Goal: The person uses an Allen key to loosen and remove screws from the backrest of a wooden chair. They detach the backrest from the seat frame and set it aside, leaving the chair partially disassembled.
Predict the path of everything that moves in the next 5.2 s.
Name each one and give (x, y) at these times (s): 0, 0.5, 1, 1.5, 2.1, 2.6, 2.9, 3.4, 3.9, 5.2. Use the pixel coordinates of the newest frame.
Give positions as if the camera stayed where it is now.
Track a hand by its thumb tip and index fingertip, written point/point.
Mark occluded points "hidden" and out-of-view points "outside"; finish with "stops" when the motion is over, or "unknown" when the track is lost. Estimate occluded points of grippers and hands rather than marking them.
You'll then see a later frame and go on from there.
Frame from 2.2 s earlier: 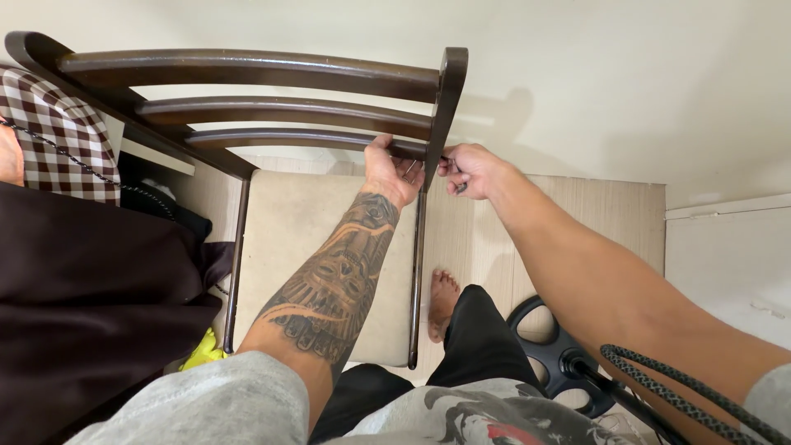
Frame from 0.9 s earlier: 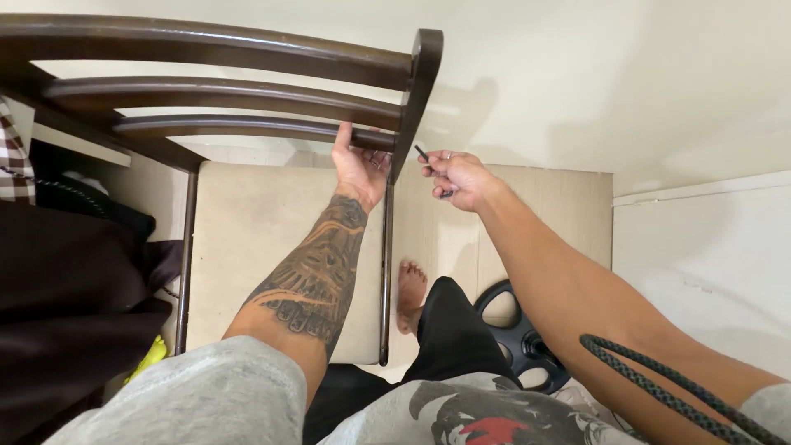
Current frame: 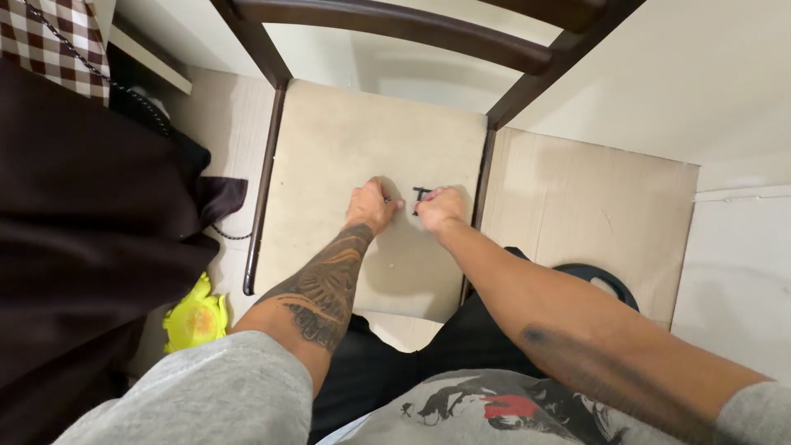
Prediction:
black Allen key: (459, 199) (421, 196) (301, 69) outside outside outside outside outside outside outside
black screw: (418, 204) (399, 201) (357, 196) (193, 175) stops
small silver barrel nut: (398, 204) (406, 216) (417, 233) stops
left hand: (401, 207)/(383, 199) (440, 204)/(431, 196) (269, 63)/(281, 71) outside outside outside outside outside/(246, 9) outside outside
right hand: (417, 209)/(423, 206) (458, 169)/(447, 161) (312, 21)/(316, 13) outside outside outside (286, 1)/outside outside outside outside

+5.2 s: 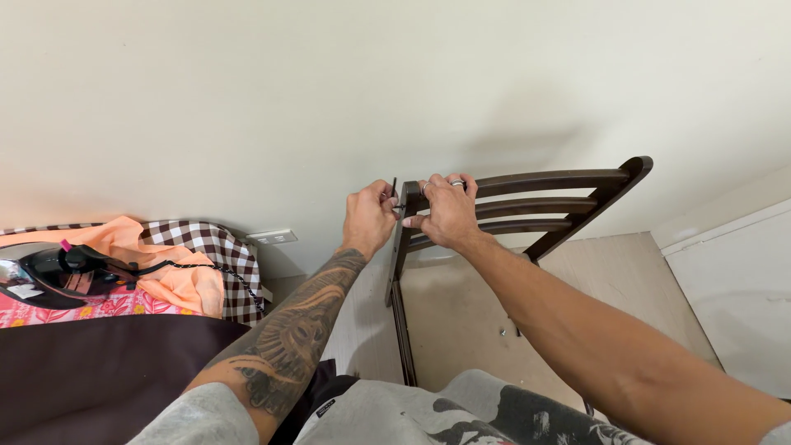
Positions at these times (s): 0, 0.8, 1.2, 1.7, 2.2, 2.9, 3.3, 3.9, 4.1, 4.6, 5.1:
black Allen key: (394, 192) (389, 210) (373, 209) (375, 210) (371, 212) (369, 214) (368, 216) (383, 215) (373, 210) (379, 213) (384, 216)
black screw: (402, 206) (396, 209) (383, 202) (381, 205) (380, 207) hidden hidden hidden hidden hidden hidden
left hand: (390, 196)/(393, 197) (383, 204)/(390, 218) (375, 222)/(369, 199) (371, 194)/(373, 194) (373, 220)/(368, 210) (363, 204)/(369, 203) (383, 212)/(383, 212) (382, 212)/(386, 224) (382, 208)/(384, 207) (380, 201)/(384, 213) (379, 205)/(388, 212)
right hand: (404, 226)/(420, 192) (402, 227)/(418, 192) (407, 216)/(404, 191) (405, 212)/(401, 195) (403, 213)/(403, 198) stops

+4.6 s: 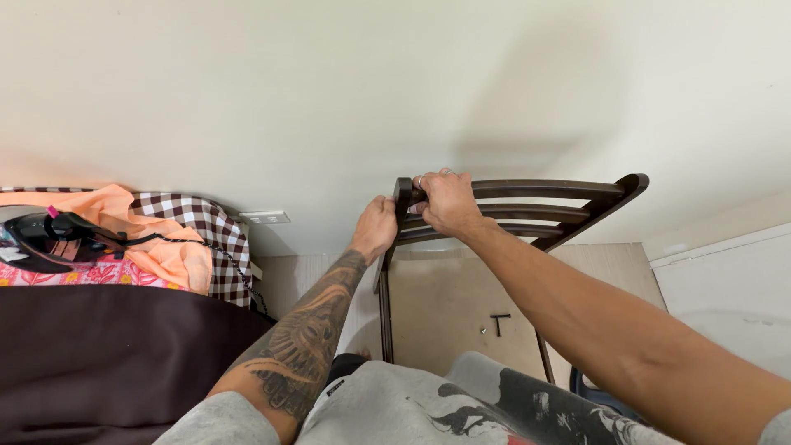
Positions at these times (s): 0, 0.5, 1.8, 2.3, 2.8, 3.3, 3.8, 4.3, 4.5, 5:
left hand: (390, 194)/(392, 207) (388, 198)/(396, 206) (391, 196)/(392, 204) (394, 195)/(401, 207) (385, 198)/(392, 215) (391, 190)/(400, 204) (391, 193)/(396, 205) (392, 197)/(397, 215) (402, 187)/(410, 202) (407, 196)/(408, 212)
right hand: (414, 210)/(417, 189) (415, 210)/(419, 195) (456, 182)/(438, 204) (424, 181)/(424, 186) (425, 178)/(425, 183) (424, 178)/(424, 182) (425, 178)/(424, 182) (429, 179)/(431, 184) (434, 177)/(436, 183) (445, 175)/(445, 181)

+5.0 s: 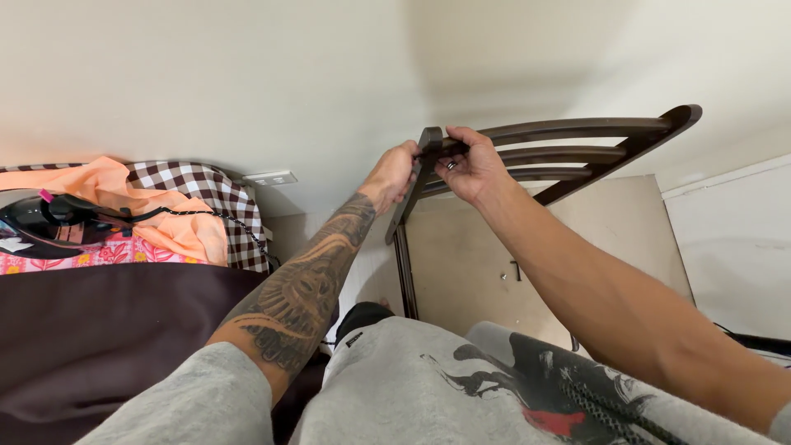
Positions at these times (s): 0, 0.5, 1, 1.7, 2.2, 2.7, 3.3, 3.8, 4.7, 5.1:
black Allen key: hidden hidden hidden (388, 190) hidden hidden (379, 196) (385, 211) (427, 259) (443, 277)
black screw: hidden hidden hidden (422, 156) (418, 156) (402, 165) (377, 173) (388, 182) (451, 235) (498, 288)
left hand: (412, 153)/(414, 171) (415, 152)/(420, 172) (419, 146)/(417, 155) (400, 148)/(408, 172) (409, 143)/(412, 178) (382, 159)/(390, 173) (379, 156)/(381, 165) (388, 170)/(393, 177) (460, 213)/(470, 229) (444, 258)/(450, 259)
right hand: (453, 128)/(453, 134) (464, 128)/(460, 135) (464, 127)/(463, 135) (462, 127)/(464, 137) (457, 127)/(457, 135) (458, 128)/(459, 137) (462, 120)/(449, 137) (465, 128)/(460, 139) (466, 226)/(457, 223) (503, 278)/(506, 281)

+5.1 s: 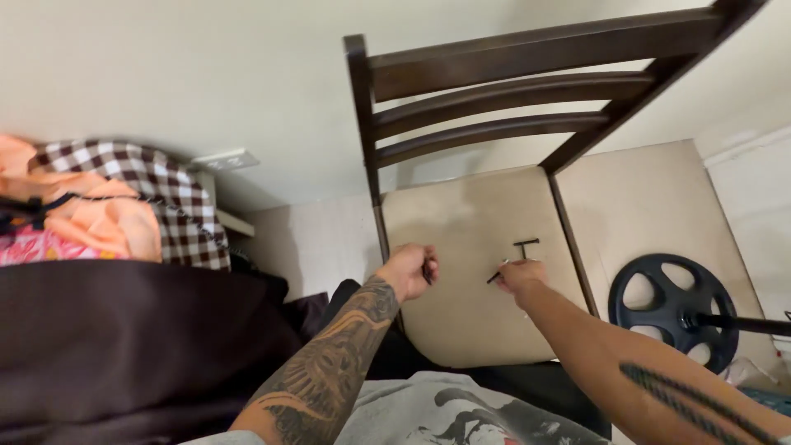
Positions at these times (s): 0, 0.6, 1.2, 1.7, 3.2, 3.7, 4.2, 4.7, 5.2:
black Allen key: (426, 269) (358, 225) (382, 185) (368, 192) (382, 180) (378, 182) (379, 180) (379, 179) (383, 188)
black screw: (493, 277) hidden hidden hidden hidden hidden (474, 272) stops
left hand: (427, 248)/(433, 248) (356, 220)/(358, 204) (370, 188)/(374, 186) (363, 193)/(359, 185) (376, 188)/(378, 195) (375, 187)/(377, 193) (378, 187)/(379, 192) (376, 184)/(380, 185) (373, 176)/(384, 189)
right hand: (497, 265)/(502, 268) (403, 186)/(396, 190) (429, 166)/(422, 169) (431, 169)/(422, 176) (424, 155)/(414, 162) (414, 158)/(407, 165) (410, 163)/(407, 165) stops

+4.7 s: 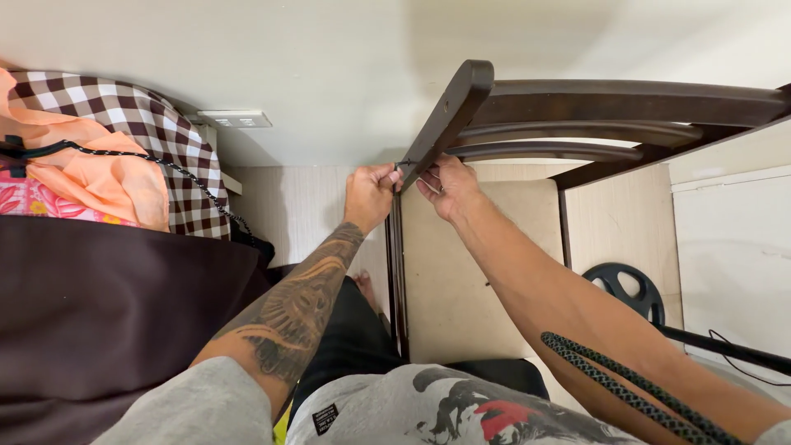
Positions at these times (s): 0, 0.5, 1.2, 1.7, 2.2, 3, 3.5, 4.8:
black Allen key: (399, 166) (400, 176) (396, 162) (381, 170) (397, 158) (385, 159) (388, 158) (396, 158)
left hand: (396, 170)/(398, 172) (391, 161)/(400, 177) (392, 155)/(393, 164) (392, 153)/(396, 153) (385, 159)/(395, 149) (381, 159)/(377, 153) (376, 155)/(376, 157) (390, 153)/(394, 165)

